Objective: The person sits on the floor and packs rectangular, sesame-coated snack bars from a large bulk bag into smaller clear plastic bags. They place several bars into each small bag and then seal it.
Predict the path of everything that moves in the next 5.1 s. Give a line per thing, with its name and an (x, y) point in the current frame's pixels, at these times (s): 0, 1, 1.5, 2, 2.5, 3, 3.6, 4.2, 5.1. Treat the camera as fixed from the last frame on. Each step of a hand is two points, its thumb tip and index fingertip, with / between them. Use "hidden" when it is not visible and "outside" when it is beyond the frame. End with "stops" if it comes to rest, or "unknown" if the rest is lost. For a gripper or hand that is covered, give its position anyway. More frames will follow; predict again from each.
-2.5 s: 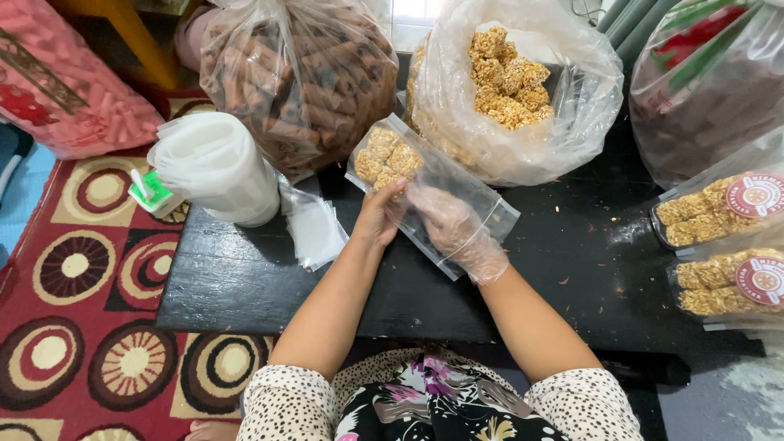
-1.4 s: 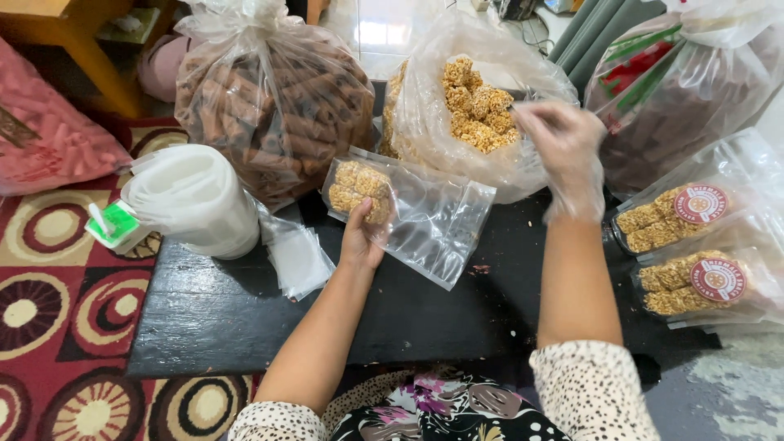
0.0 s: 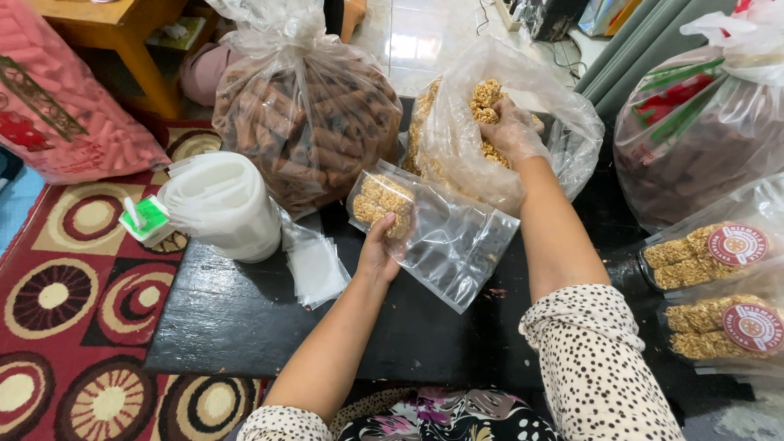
sesame snack bar: hidden (507, 113) (521, 140) (522, 142) (519, 148) (521, 154) (521, 150) (522, 146) (517, 141)
right hand: (473, 127)/(495, 112) (488, 111)/(505, 101) (512, 143)/(520, 122) (511, 143)/(524, 120) (522, 143)/(523, 126) (537, 140)/(526, 135) (549, 134)/(523, 125) (501, 157)/(525, 124) (527, 146)/(529, 123)

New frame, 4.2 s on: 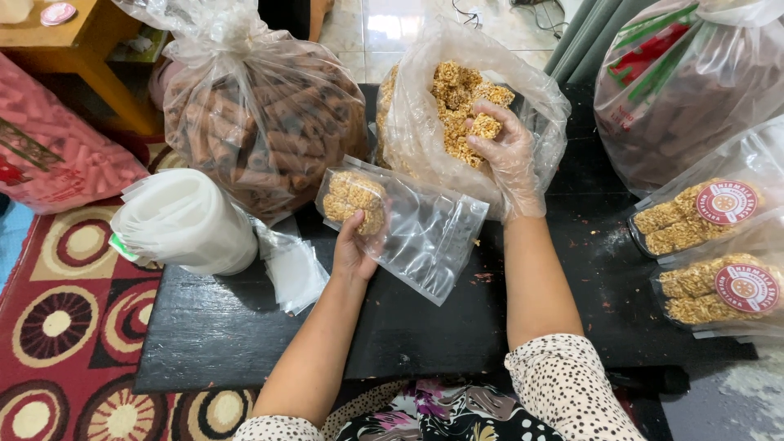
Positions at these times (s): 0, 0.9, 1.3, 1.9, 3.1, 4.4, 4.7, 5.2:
sesame snack bar: (485, 126) (481, 121) (482, 121) (479, 129) (484, 129) (483, 132) (499, 117) (502, 257)
right hand: (464, 141)/(486, 102) (491, 125)/(492, 100) (469, 137)/(490, 98) (458, 144)/(478, 104) (479, 134)/(487, 114) (472, 136)/(482, 116) (495, 119)/(507, 94) (511, 262)/(497, 236)

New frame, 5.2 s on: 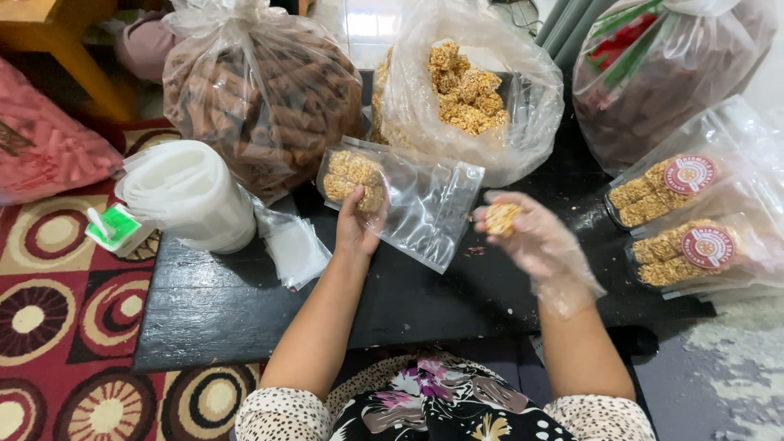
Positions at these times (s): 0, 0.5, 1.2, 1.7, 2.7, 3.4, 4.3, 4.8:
sesame snack bar: (501, 218) (483, 229) (409, 220) (391, 215) (385, 210) stops
right hand: (511, 221)/(496, 200) (487, 247)/(476, 212) (411, 237)/(401, 203) (388, 229)/(393, 199) (380, 217)/(379, 193) (379, 227)/(378, 192) (404, 237)/(397, 195) (516, 133)/(521, 117)

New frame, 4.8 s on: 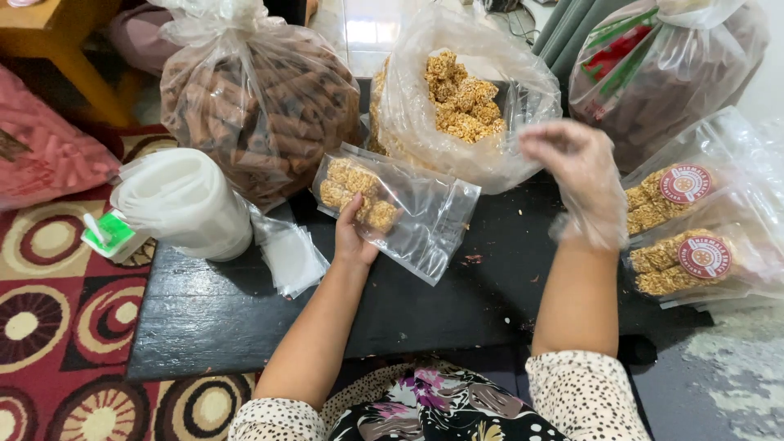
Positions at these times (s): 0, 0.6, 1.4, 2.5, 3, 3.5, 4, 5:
left hand: (359, 195)/(371, 191) (361, 193)/(374, 190) (361, 193)/(374, 189) (361, 195)/(373, 192) (368, 199)/(377, 190) (374, 199)/(382, 201) (375, 199)/(383, 202) (371, 199)/(370, 197)
right hand: (513, 144)/(519, 129) (423, 124)/(421, 114) (422, 120)/(420, 110) (468, 119)/(472, 100) (455, 125)/(442, 85) (421, 160)/(421, 151) (416, 164)/(408, 145) (473, 122)/(482, 88)

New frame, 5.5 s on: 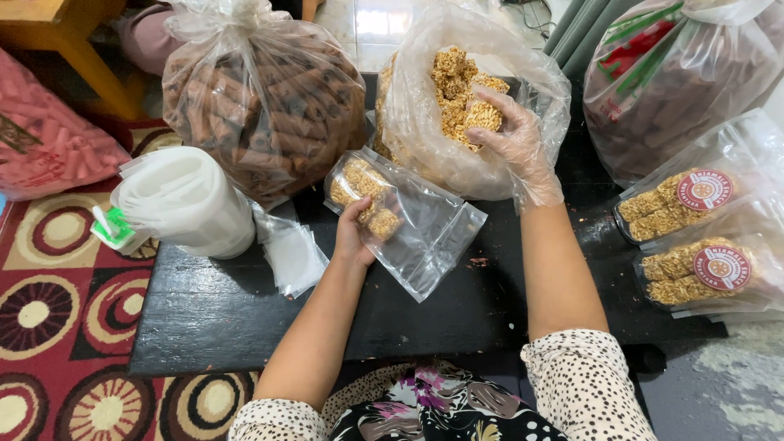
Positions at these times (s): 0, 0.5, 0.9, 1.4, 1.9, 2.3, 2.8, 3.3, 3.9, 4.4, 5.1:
sesame snack bar: (483, 116) (479, 125) (479, 124) (471, 128) hidden hidden hidden hidden (470, 144) (505, 238) (462, 248)
right hand: (470, 134)/(485, 86) (460, 143)/(476, 101) (484, 119)/(484, 96) (457, 145)/(468, 113) (469, 147)/(466, 126) (468, 147)/(462, 124) (465, 150)/(463, 124) (469, 153)/(474, 128) (470, 154)/(463, 132) (521, 235)/(502, 211) (450, 260)/(461, 229)

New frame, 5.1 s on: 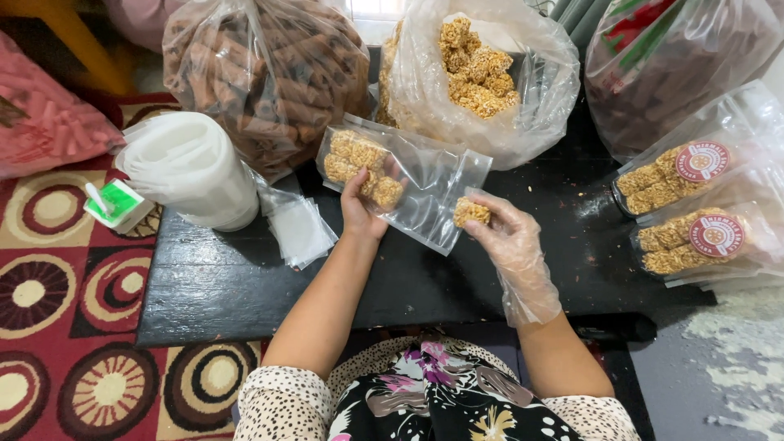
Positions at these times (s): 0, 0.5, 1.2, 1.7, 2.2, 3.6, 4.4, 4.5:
sesame snack bar: (472, 213) (415, 190) (400, 181) (393, 183) (397, 186) (400, 185) (392, 195) (389, 197)
left hand: (365, 171)/(382, 160) (372, 165)/(385, 158) (377, 166)/(386, 165) (373, 163)/(385, 164) (370, 170)/(381, 172) (370, 162)/(389, 159) (349, 166)/(385, 158) (349, 169)/(385, 160)
right hand: (459, 225)/(470, 195) (416, 211)/(420, 164) (390, 199)/(409, 168) (388, 214)/(403, 167) (382, 205)/(400, 161) (401, 201)/(399, 166) (388, 206)/(386, 174) (391, 207)/(386, 175)

